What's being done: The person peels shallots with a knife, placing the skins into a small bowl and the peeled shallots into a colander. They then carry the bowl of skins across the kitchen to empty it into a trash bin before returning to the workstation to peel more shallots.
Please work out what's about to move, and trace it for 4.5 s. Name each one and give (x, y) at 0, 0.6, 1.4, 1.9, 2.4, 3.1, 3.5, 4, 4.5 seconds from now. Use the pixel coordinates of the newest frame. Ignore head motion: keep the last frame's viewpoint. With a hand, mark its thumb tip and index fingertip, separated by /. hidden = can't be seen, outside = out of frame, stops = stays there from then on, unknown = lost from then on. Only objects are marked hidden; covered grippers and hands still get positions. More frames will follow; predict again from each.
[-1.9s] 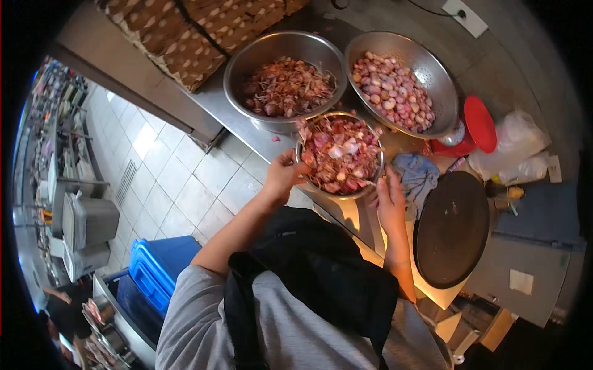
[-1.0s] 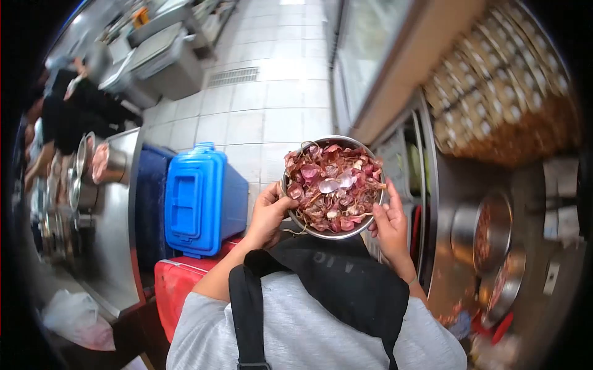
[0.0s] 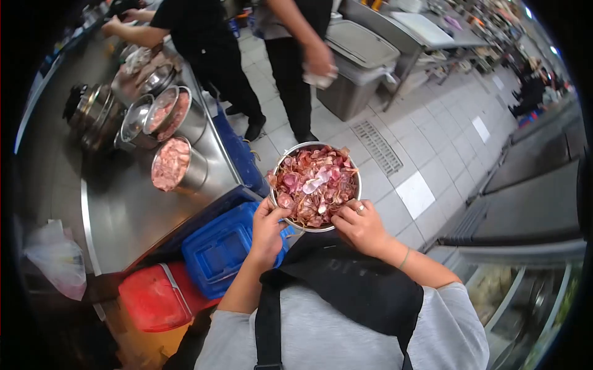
small steel bowl: (315, 187) (297, 119) (308, 24) (307, 13) (311, 15) (322, 21) (326, 14) (381, 50) (380, 130)
left hand: (287, 211)/(283, 204) (275, 117)/(268, 116) (289, 4)/(288, 5) (286, 0)/(293, 2) outside/(297, 0) outside/(307, 3) outside (371, 11)/(374, 14) (411, 80)/(418, 85)
right hand: (340, 229)/(337, 221) (320, 122)/(319, 113) (313, 6)/(315, 3) outside outside (332, 5)/(327, 8) outside (368, 19)/(369, 17) (376, 85)/(380, 86)

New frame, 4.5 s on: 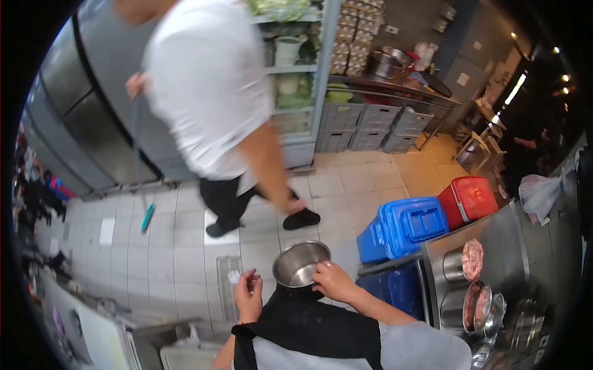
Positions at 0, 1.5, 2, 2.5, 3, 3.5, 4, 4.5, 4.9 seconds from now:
small steel bowl: (302, 265) (402, 77) (417, 68) stops
paring knife: hidden (421, 83) (421, 83) (421, 83) (420, 81) (420, 83) (422, 82) (423, 69) (419, 69)
small shallot: hidden hidden hidden hidden hidden hidden (402, 69) (414, 61) (421, 62)
left hand: (260, 281)/(255, 272) (391, 75)/(391, 75) (410, 70)/(409, 70) (408, 69)/(407, 70) (405, 66)/(403, 64) (399, 70)/(397, 70) (403, 69)/(401, 68) (413, 60)/(412, 60) (421, 61)/(420, 61)
right hand: (317, 288)/(319, 282) (411, 96)/(413, 94) (433, 89)/(434, 88) (429, 76)/(428, 75) (423, 79)/(422, 77) (427, 82)/(426, 80) (428, 80)/(427, 77) (428, 65)/(426, 64) (427, 65)/(422, 64)

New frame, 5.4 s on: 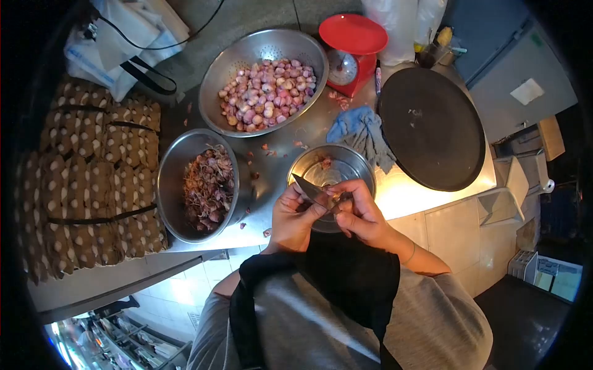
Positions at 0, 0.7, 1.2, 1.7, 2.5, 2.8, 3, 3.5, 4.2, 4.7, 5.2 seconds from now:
paring knife: (318, 194) (317, 187) (321, 182) (333, 178) (315, 189) (317, 186) (320, 189) (325, 184) (347, 165) (323, 182) (335, 171)
small shallot: (320, 201) (320, 194) (317, 191) (320, 188) (308, 189) (309, 185) (308, 186) (309, 184) (309, 183) (313, 185) (315, 185)
left hand: (326, 202)/(321, 185) (321, 197)/(304, 184) (321, 201)/(310, 184) (310, 194)/(308, 183) (311, 193)/(293, 186) (311, 191)/(292, 186) (310, 193)/(290, 190) (310, 191)/(296, 185) (302, 185)/(301, 175) (308, 187)/(307, 179) (306, 186)/(307, 177)
right hand: (339, 216)/(335, 192) (333, 206)/(329, 185) (335, 197)/(328, 186) (344, 196)/(327, 177) (330, 209)/(321, 183) (334, 204)/(321, 185) (332, 205)/(323, 184) (337, 200)/(323, 185) (353, 181)/(344, 161) (337, 196)/(322, 178) (345, 187)/(333, 170)

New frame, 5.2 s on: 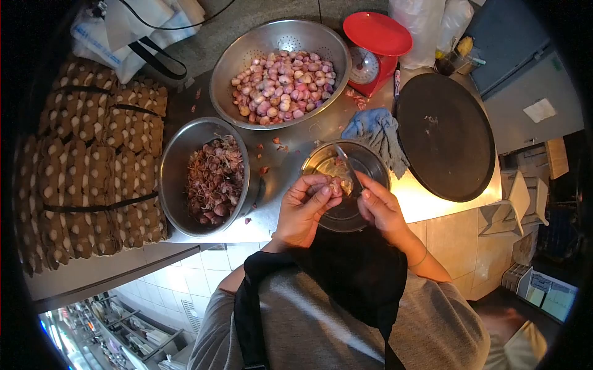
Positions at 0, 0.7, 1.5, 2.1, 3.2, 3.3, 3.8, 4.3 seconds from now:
paring knife: (352, 174) (343, 191) (352, 173) (344, 174) (329, 199) (331, 196) (340, 178) (364, 168)
small shallot: hidden hidden hidden hidden (321, 193) (329, 201) (333, 194) (334, 194)
left hand: (326, 189)/(327, 179) (326, 189)/(320, 182) (254, 103)/(259, 89) (221, 183)/(216, 174) (316, 198)/(314, 189) (324, 204)/(320, 192) (326, 194)/(328, 179) (324, 198)/(330, 180)
right hand: (365, 193)/(352, 174) (356, 206)/(342, 184) (364, 194)/(354, 173) (355, 193)/(346, 176) (344, 220)/(335, 186) (346, 217)/(335, 191) (359, 197)/(348, 193) (377, 182)/(364, 166)

